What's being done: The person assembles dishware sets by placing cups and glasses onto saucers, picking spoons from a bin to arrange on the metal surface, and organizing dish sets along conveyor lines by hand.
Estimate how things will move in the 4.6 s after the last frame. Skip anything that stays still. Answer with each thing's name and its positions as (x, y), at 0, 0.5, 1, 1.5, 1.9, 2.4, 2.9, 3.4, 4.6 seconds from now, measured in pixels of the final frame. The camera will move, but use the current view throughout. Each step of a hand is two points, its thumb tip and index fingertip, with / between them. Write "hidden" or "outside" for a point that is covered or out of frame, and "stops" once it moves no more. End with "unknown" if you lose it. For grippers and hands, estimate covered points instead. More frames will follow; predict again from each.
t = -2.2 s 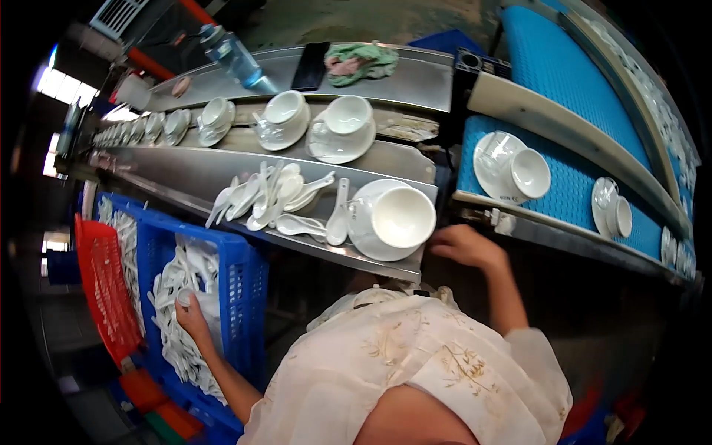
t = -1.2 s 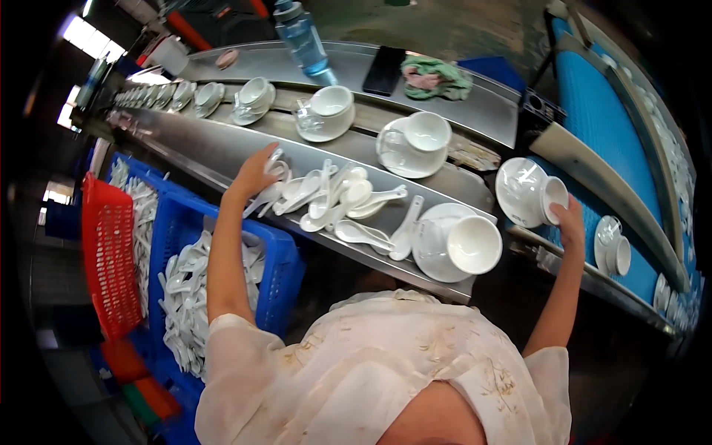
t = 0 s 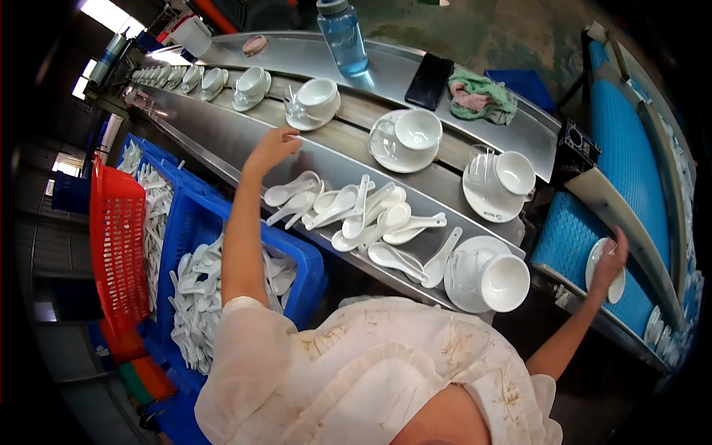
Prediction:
white dish set with glass: (605, 269) (597, 265) (548, 220) (499, 192) (361, 111) stops
white dish set with glass: (486, 276) (486, 276) (486, 276) (486, 276) (486, 276) (488, 274) (521, 220) (505, 189) (468, 158)
white dish set with glass: hidden hidden hidden (650, 320) (650, 320) (650, 320) (650, 320) (650, 320) (615, 277)
white ceramic spoon: (298, 184) (300, 181) (333, 156) (312, 121) (312, 121) hidden hidden hidden hidden
white ceramic spoon: (280, 195) (280, 195) (280, 195) (302, 180) (314, 150) (378, 126) (385, 123) (385, 123) hidden
white ceramic spoon: hidden hidden hidden (336, 204) (336, 204) (336, 204) (336, 202) (398, 169) (365, 128)
left hand: (298, 144)/(298, 134) (278, 191)/(280, 182) (323, 150)/(320, 151) (312, 172)/(305, 164) (297, 143)/(297, 140) (369, 145)/(364, 141) (334, 193)/(334, 188) (391, 160)/(389, 155) (287, 157)/(272, 158)
right hand: (612, 240)/(619, 227) (604, 274)/(610, 263) (565, 221)/(568, 212) (528, 188)/(524, 182) (517, 269)/(514, 244) (512, 268)/(508, 252) (545, 216)/(544, 204) (528, 182)/(524, 180) (621, 292)/(627, 283)

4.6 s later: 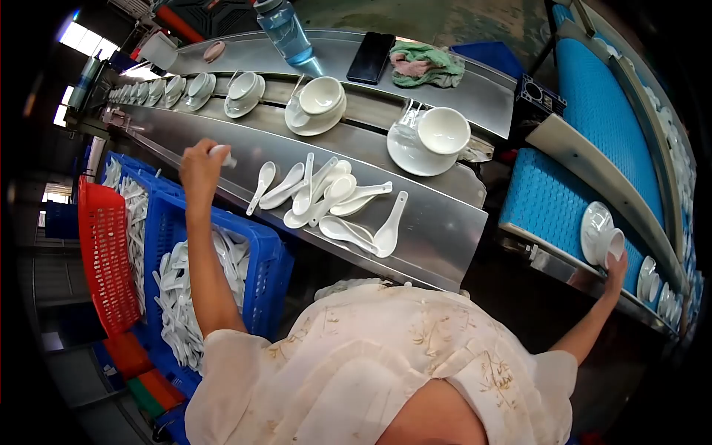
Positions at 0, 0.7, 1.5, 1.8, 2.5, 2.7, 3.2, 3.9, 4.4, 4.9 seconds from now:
white dish set with glass: (602, 236) (456, 152) (279, 96) stops
white dish set with glass: (647, 279) (647, 279) (647, 279) (629, 265) (582, 225) (521, 194) (392, 134) (370, 119) stops
white ceramic spoon: (222, 156) (363, 134) (291, 115) (291, 115) (291, 115) (291, 115) hidden hidden hidden hidden
white ceramic spoon: (263, 184) (263, 184) (230, 163) (242, 167) (369, 160) (366, 146) hidden hidden hidden hidden
white ceramic spoon: hidden hidden hidden hidden hidden hidden (293, 183) (293, 183) (286, 169) (337, 146)
left hand: (229, 147)/(217, 151) (355, 158)/(358, 131) (216, 159)/(213, 140) (216, 170)/(222, 166) (342, 145)/(338, 148) (353, 134)/(348, 138) (257, 109)/(255, 105) (247, 126)/(248, 125) (276, 160)/(276, 149) (323, 140)/(315, 139)
right hand: (611, 252)/(617, 243) (482, 155)/(482, 140) (606, 214)/(612, 208) (636, 277)/(643, 279) (585, 224)/(591, 205) (529, 180)/(527, 157) (450, 133)/(455, 124) (538, 202)/(539, 195) (533, 202)/(532, 195) (534, 201)/(533, 195)

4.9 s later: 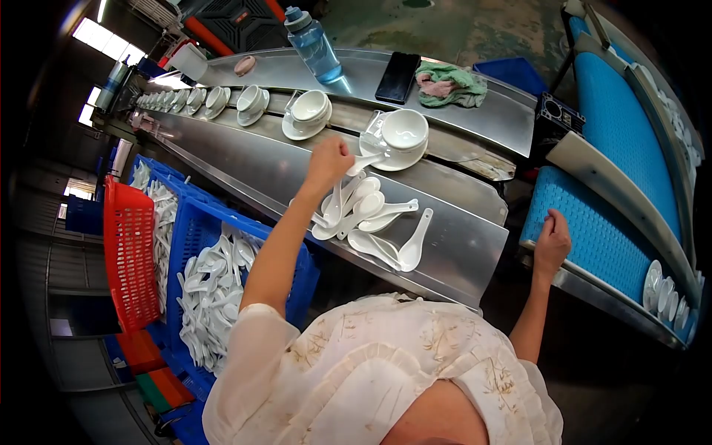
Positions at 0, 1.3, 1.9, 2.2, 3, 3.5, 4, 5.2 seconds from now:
white dish set with glass: (656, 288) (648, 270) (614, 245) (486, 171) (300, 120) stops
white ceramic spoon: (365, 162) hidden (282, 122) (282, 122) hidden hidden hidden hidden
handful of white spoons: hidden (239, 247) (228, 246) (191, 258) (292, 186) (285, 187) stops
handful of white spoons: hidden hidden hidden hidden hidden hidden (251, 237) (266, 262)
left hand: (351, 157)/(344, 155) (255, 264)/(232, 232) (244, 264)/(214, 240) (207, 269)/(180, 257) (275, 203)/(279, 164) (261, 248)/(256, 235) (255, 235)/(234, 230) (272, 272)/(261, 246)
right hand: (553, 218)/(553, 211) (648, 266)/(657, 258) (626, 261)/(634, 251) (523, 177)/(528, 157) (417, 126)/(420, 117) (466, 301)/(463, 300) (469, 304)/(467, 303) (533, 284)/(527, 284)

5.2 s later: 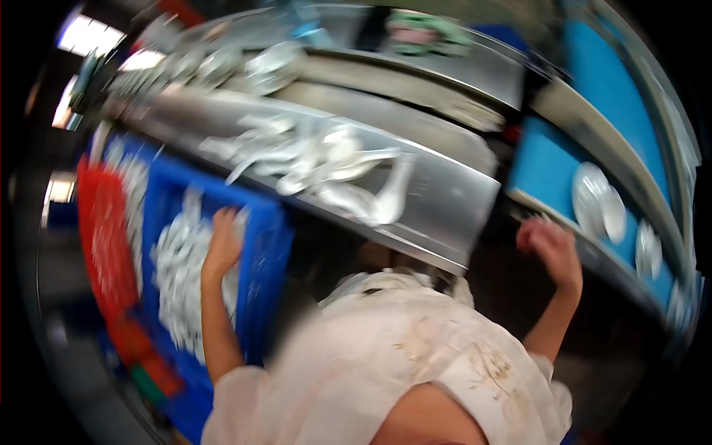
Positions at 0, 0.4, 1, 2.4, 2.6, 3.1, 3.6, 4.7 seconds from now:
white dish set with glass: (599, 204) (591, 200) (431, 92) (350, 82) stops
white dish set with glass: (649, 249) (649, 249) (649, 249) (649, 249) (649, 249) (604, 206) (499, 132) (447, 106)
handful of white spoons: (239, 224) (240, 220) (241, 222) (418, 209) (409, 209) stops
left hand: (246, 234)/(234, 206) (244, 230)/(242, 206) (249, 236)/(233, 209) (400, 230)/(430, 173) (403, 230)/(417, 188) outside outside (255, 149)/(256, 145)
right hand: (533, 237)/(526, 238) (601, 212)/(605, 200) (469, 100)/(467, 78) (474, 207)/(483, 176) (625, 199)/(637, 192) (615, 222)/(620, 211) (529, 141)/(534, 125) (452, 199)/(452, 194)

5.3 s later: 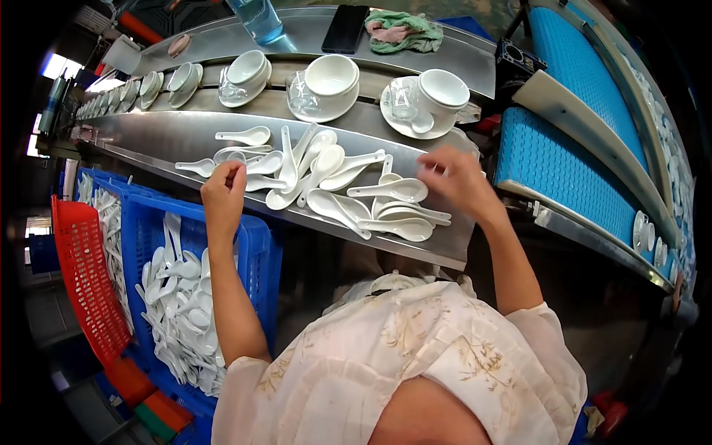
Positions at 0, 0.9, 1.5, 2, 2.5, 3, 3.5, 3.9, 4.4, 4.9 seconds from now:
white dish set with glass: (643, 233) (643, 233) (643, 233) (643, 233) (643, 233) (633, 225) (633, 224) (633, 223) (633, 223) (600, 191)
white ceramic spoon: (395, 190) (309, 107) (315, 105) hidden hidden hidden hidden hidden hidden hidden
left hand: (241, 170)/(242, 167) (237, 168)/(238, 165) (238, 170)/(239, 167) (240, 168)/(241, 171) (255, 176)/(250, 177) (251, 177)/(245, 171) (254, 178)/(249, 173) (250, 180)/(244, 177) (254, 183)/(248, 175) (327, 275)/(329, 276)
right hand: (428, 175)/(424, 162) (330, 123)/(321, 107) (422, 134)/(430, 136) (578, 183)/(582, 178) (610, 197)/(616, 187) (605, 192)/(621, 182) (595, 190)/(619, 180) (596, 191)/(619, 180) (596, 191)/(620, 182) (591, 182)/(609, 167)

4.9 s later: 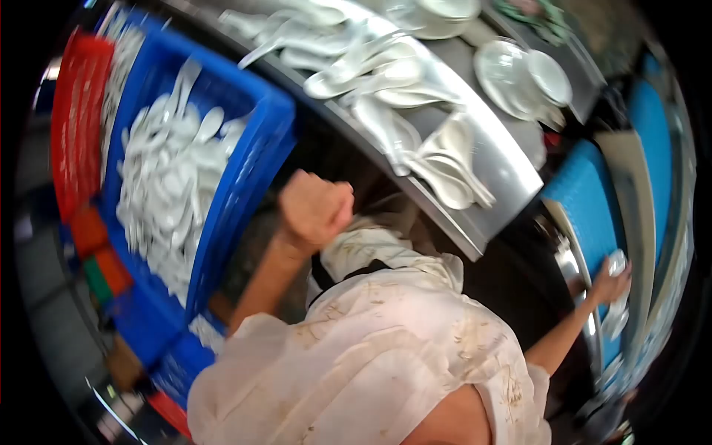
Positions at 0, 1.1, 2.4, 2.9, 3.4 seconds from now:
white dish set with glass: (615, 273) (613, 266) hidden hidden (621, 309)
left hand: (342, 191)/(344, 193) (338, 244)/(337, 246) unknown

